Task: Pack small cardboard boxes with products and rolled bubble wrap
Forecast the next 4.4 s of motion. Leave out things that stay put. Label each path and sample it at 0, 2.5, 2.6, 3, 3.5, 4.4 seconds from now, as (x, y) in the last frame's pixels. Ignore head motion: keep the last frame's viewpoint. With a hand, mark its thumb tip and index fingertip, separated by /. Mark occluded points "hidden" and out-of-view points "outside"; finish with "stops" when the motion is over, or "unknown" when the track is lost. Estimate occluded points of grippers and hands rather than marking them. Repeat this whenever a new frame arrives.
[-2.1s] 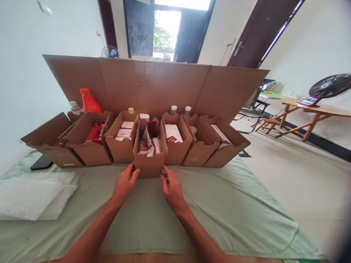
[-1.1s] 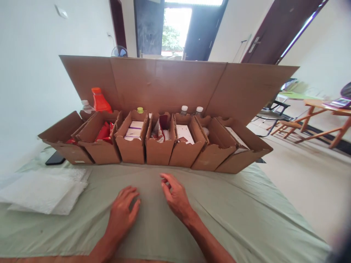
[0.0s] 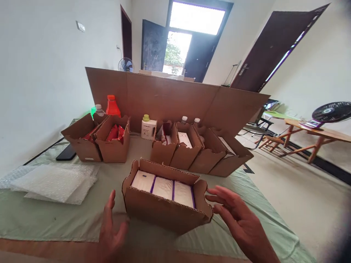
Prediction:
cardboard box with white and purple packs: (165, 199) (173, 172) stops
bubble wrap sheet: (49, 181) (166, 220) (168, 225) (164, 227) (166, 228) (185, 188)
left hand: (122, 214)/(113, 194) (116, 210)/(123, 201) (130, 216)/(127, 203) (138, 221)/(131, 204) (140, 231)/(139, 228) (135, 200)/(146, 196)

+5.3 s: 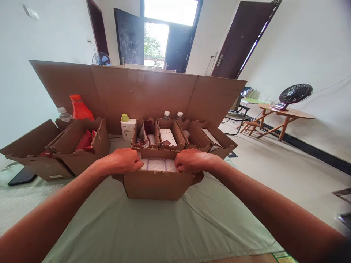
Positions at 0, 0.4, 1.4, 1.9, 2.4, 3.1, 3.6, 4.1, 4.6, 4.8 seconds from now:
cardboard box with white and purple packs: (157, 177) (157, 177) (158, 175) (157, 174) (96, 210) (104, 171) (116, 137) stops
cardboard box with red snack packets: (82, 147) (82, 147) (82, 147) (82, 147) (82, 147) (82, 147) (82, 147) (82, 147) (80, 176) (94, 198)
bubble wrap sheet: (158, 164) (157, 165) (157, 161) (154, 157) (96, 194) (108, 165) (121, 131) stops
left hand: (139, 163)/(131, 171) (138, 161)/(133, 167) (136, 175)/(129, 161) (118, 185)/(108, 161) (92, 240)/(54, 227) (122, 217)/(98, 200) (132, 177)/(124, 165) (91, 227)/(95, 215) (69, 229)/(49, 220) (74, 233)/(56, 222)
right hand: (182, 169)/(182, 173) (182, 169)/(180, 169) (181, 180)/(181, 164) (195, 186)/(194, 159) (131, 176)/(130, 164) (129, 175)/(126, 165) (137, 176)/(132, 177) (95, 164)/(93, 150) (98, 184)/(94, 191) (136, 191)/(132, 194)

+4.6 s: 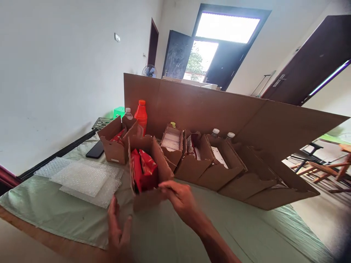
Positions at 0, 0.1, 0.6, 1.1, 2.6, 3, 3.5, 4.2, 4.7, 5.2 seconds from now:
cardboard box with red snack packets: (148, 172) (161, 197) (193, 202) (197, 186) stops
bubble wrap sheet: (82, 178) (82, 178) (82, 178) (82, 178) outside (180, 256) (182, 252) (182, 251) (177, 254) outside
left hand: (126, 213)/(113, 198) (129, 219)/(116, 202) (158, 213)/(149, 200) (150, 237)/(153, 219) (183, 243)/(181, 230) outside/(173, 256) (168, 262)/(173, 242) (169, 253)/(173, 239) (175, 262)/(171, 242) outside/(195, 242)
right hand: (164, 186)/(158, 190) (201, 206)/(192, 208) (210, 240)/(206, 224) (184, 237)/(175, 234) outside outside outside outside/(189, 254) outside/(182, 256) outside

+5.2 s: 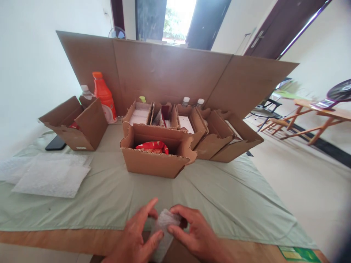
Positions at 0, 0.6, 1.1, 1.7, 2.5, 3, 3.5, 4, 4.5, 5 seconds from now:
cardboard box with red snack packets: (157, 152) (153, 151) (156, 151) (156, 153) (154, 151) (104, 179) (96, 156) (107, 125) (108, 126) (113, 124)
bubble wrap sheet: (165, 229) (173, 148) (173, 149) (173, 149) (177, 145) (117, 154) (97, 136) (107, 111) stops
left hand: (154, 227)/(156, 198) (147, 164)/(157, 160) (149, 160)/(157, 157) (136, 165)/(128, 151) (124, 184)/(108, 157) unknown
right hand: (171, 223)/(170, 219) (172, 143)/(176, 145) (167, 151)/(168, 152) (183, 177)/(185, 164) (180, 176)/(183, 170) (138, 164)/(133, 145) (127, 161)/(122, 148) (132, 166)/(126, 161) (113, 134)/(112, 119) (116, 134)/(113, 125)

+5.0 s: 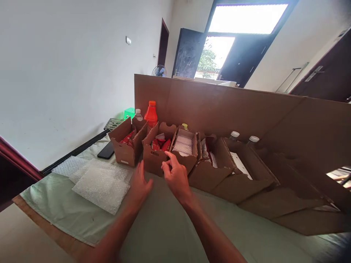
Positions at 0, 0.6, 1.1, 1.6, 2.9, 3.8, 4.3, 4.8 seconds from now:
cardboard box with barcode label: (127, 142) (125, 141) (117, 169) (193, 255) (226, 216) stops
bubble wrap sheet: (100, 190) (100, 190) (100, 190) (100, 190) (100, 190) (114, 213) outside outside
left hand: (151, 179)/(144, 161) (130, 227)/(135, 216) (116, 217)/(115, 202) (139, 250)/(140, 227) outside/(174, 260) (146, 253)/(154, 239) outside/(155, 246) outside
right hand: (165, 162)/(162, 152) (129, 148)/(127, 150) (132, 144)/(132, 156) (259, 258)/(238, 234) (205, 262)/(196, 259) (145, 214)/(141, 217) unknown

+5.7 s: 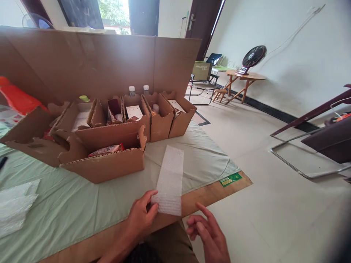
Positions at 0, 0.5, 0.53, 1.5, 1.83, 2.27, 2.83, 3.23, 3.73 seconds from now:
bubble wrap sheet: (170, 180) (169, 178) (169, 178) (165, 185) (164, 182) (164, 191) (153, 202) (160, 225) (153, 177)
left hand: (155, 203)/(159, 196) (151, 210)/(161, 196) (151, 212)/(162, 200) (152, 201)/(158, 195) (153, 193)/(155, 186) (151, 201)/(158, 190) (153, 206)/(155, 194) (155, 232)/(160, 219) (110, 194)/(103, 172)
right hand: (196, 221)/(192, 207) (175, 212)/(166, 203) (176, 212)/(166, 204) (176, 201)/(173, 195) (174, 203)/(167, 196) (166, 196)/(160, 194) (163, 203)/(158, 196) (158, 231)/(155, 207) (169, 168)/(170, 161)

